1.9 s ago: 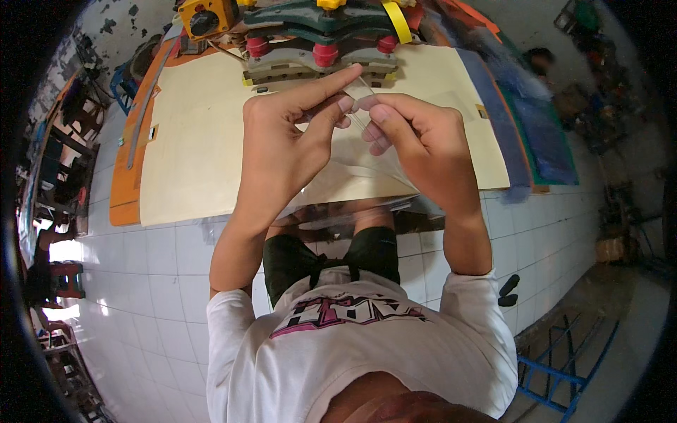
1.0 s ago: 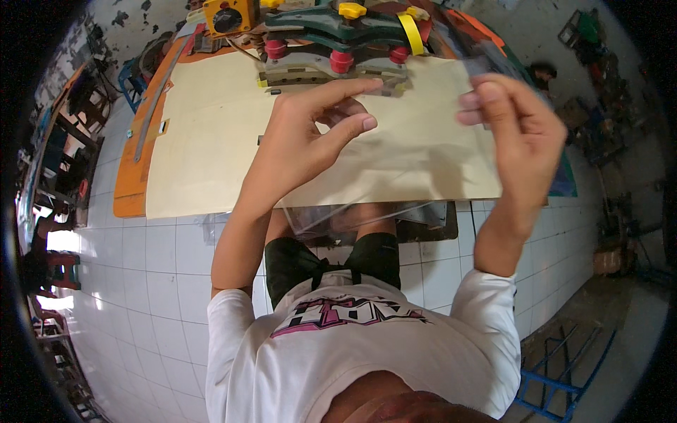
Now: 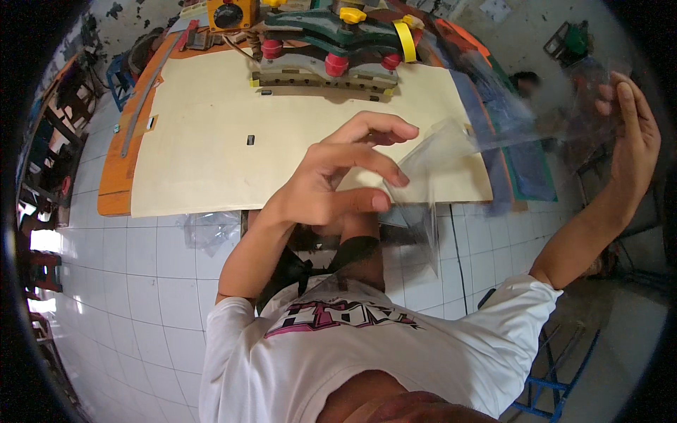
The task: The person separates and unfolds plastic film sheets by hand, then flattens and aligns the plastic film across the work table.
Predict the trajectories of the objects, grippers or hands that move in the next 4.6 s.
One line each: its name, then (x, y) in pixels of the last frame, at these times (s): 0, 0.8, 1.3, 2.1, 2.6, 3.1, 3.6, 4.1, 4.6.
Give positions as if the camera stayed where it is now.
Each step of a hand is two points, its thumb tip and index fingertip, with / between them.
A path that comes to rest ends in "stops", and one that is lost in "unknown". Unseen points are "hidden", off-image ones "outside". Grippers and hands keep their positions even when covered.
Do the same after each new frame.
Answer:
clear plastic film sheet: (465, 164) (470, 185) (466, 168) (469, 170) (473, 174) (471, 175) (464, 176) (446, 180) (440, 180)
left hand: (387, 206)/(401, 184) (381, 258)/(389, 231) (362, 206)/(368, 175) (369, 200)/(377, 178) (374, 205)/(385, 194) (372, 218)/(391, 190) (376, 203)/(375, 191) (357, 200)/(355, 191) (345, 192)/(346, 176)
right hand: (620, 86)/(611, 70) (626, 90)/(608, 82) (622, 97)/(613, 82) (624, 112)/(615, 96) (615, 114)/(604, 97) (613, 111)/(603, 97) (598, 118)/(589, 104) (577, 105)/(567, 94) (566, 102)/(559, 91)

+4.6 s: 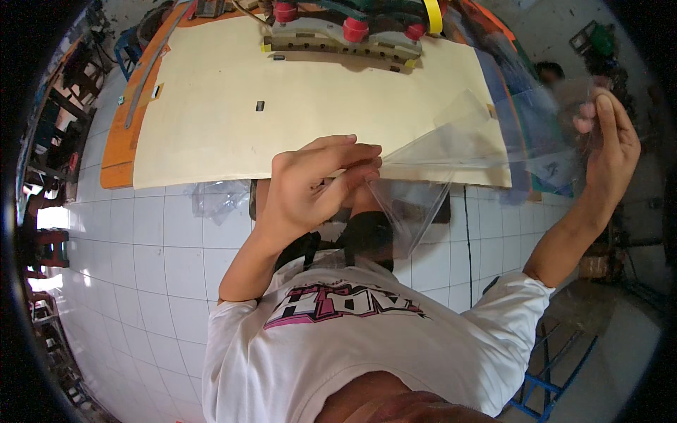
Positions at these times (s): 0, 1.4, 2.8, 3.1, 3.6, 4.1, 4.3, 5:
clear plastic film sheet: (465, 161) (464, 155) (441, 140) (439, 139) (441, 128) (449, 131) (446, 127) (409, 113)
left hand: (360, 165)/(363, 148) (356, 184)/(362, 173) (339, 167)/(311, 95) (336, 161)/(304, 90) (337, 140)/(301, 88) (413, 311)/(410, 311) (401, 336)/(375, 324) (357, 96)/(359, 57)
right hand: (601, 99)/(593, 86) (580, 78)/(569, 67) (543, 41)/(531, 34) (540, 39)/(529, 34) (546, 43)/(536, 36) (548, 42)/(541, 37) (542, 41)/(538, 36) (463, 22)/(446, 15)

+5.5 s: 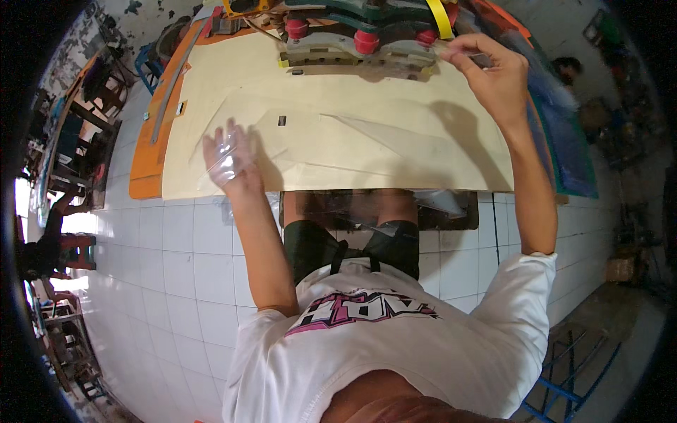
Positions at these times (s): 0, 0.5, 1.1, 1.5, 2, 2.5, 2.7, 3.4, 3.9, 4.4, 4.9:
clear plastic film sheet: (354, 153) (350, 159) (345, 166) (345, 161) (345, 154) (349, 149) (341, 146) (348, 150) (331, 150) (313, 149) (323, 146)
left hand: (207, 137)/(210, 128) (308, 172)/(303, 155) (322, 189)/(320, 168) (306, 166)/(312, 146) (328, 165)/(328, 147) (326, 166)/(325, 148) (329, 165)/(322, 138) (325, 166)/(316, 136) (327, 167)/(322, 146) (205, 149)/(188, 143) (215, 135)/(204, 127)
right hand: (447, 54)/(449, 46) (402, 76)/(406, 60) (417, 153)/(414, 127) (412, 137)/(418, 130) (457, 132)/(465, 129) (503, 145)/(502, 121) (391, 128)/(384, 99) (452, 157)/(464, 143) (417, 171)/(422, 147) (417, 172)/(415, 152) (419, 172)/(416, 153)

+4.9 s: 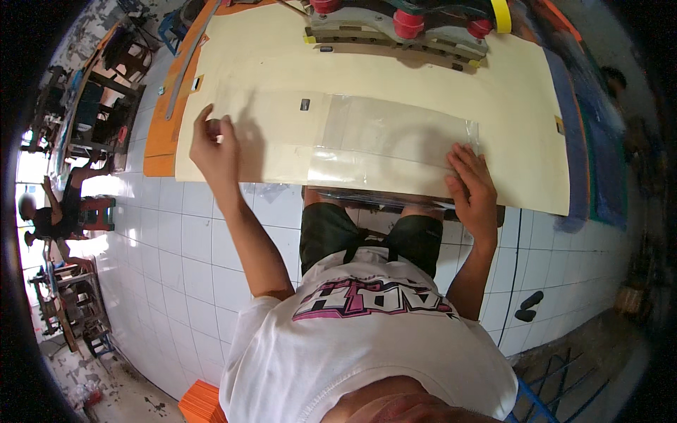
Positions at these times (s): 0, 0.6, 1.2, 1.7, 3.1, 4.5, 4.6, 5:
clear plastic film sheet: (349, 137) (395, 143) (401, 147) (395, 150) (491, 148) (590, 83) (595, 87) hidden
left hand: (229, 117)/(218, 108) (412, 170)/(401, 131) (412, 178)/(412, 150) (413, 186)/(419, 162) (401, 189)/(407, 173) (458, 205)/(448, 166) (494, 263)/(507, 231) outside
right hand: (452, 177)/(452, 156) (456, 174)/(459, 152) (476, 164)/(487, 138) (474, 170)/(484, 133) (543, 132)/(541, 135) (580, 96)/(576, 93) (556, 100)/(553, 97) (520, 118)/(528, 114)

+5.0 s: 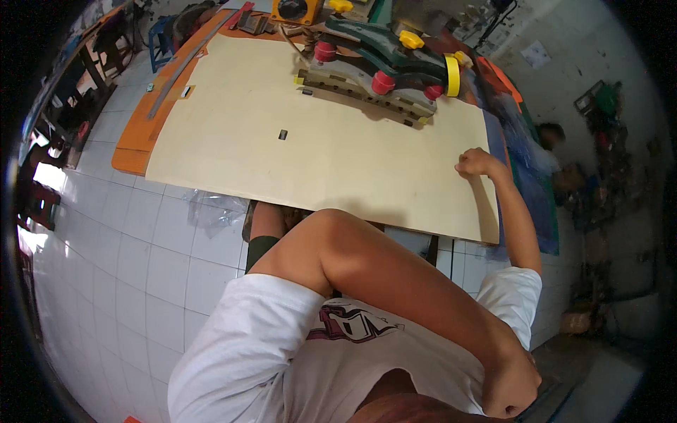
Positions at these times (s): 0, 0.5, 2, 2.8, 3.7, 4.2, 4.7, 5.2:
clear plastic film sheet: hidden hidden (540, 204) (556, 194) (509, 199) (428, 208) (399, 200) (383, 188)
left hand: outside/(493, 408) outside (324, 169)/(326, 167) (324, 172)/(325, 170) (324, 183)/(325, 176) (363, 242)/(374, 232) (351, 236)/(360, 230) (328, 225)/(330, 219)
right hand: (457, 169)/(464, 166) (463, 168)/(467, 161) (558, 226)/(561, 227) (584, 207)/(587, 207) unknown

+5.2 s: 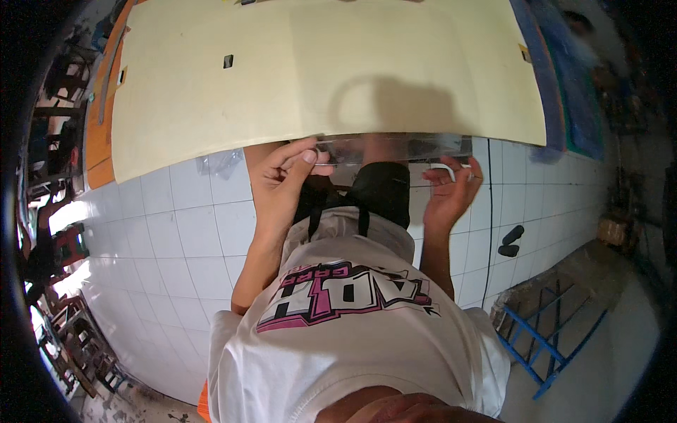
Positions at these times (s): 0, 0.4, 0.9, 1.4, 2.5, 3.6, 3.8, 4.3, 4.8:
clear plastic film sheet: (381, 85) (359, 78) (333, 73) (324, 67) (328, 67) (326, 71) stops
left hand: (313, 154)/(316, 144) (267, 160)/(264, 146) (248, 154)/(245, 140) (214, 106)/(210, 99) (240, 35)/(244, 28) (241, 33)/(246, 27) (240, 34)/(246, 28) stops
right hand: (460, 168)/(467, 158) (455, 150)/(468, 139) (438, 131)/(443, 124) (441, 104)/(440, 90) (421, 30)/(419, 27) (423, 27)/(422, 24) (421, 26)/(421, 23) stops

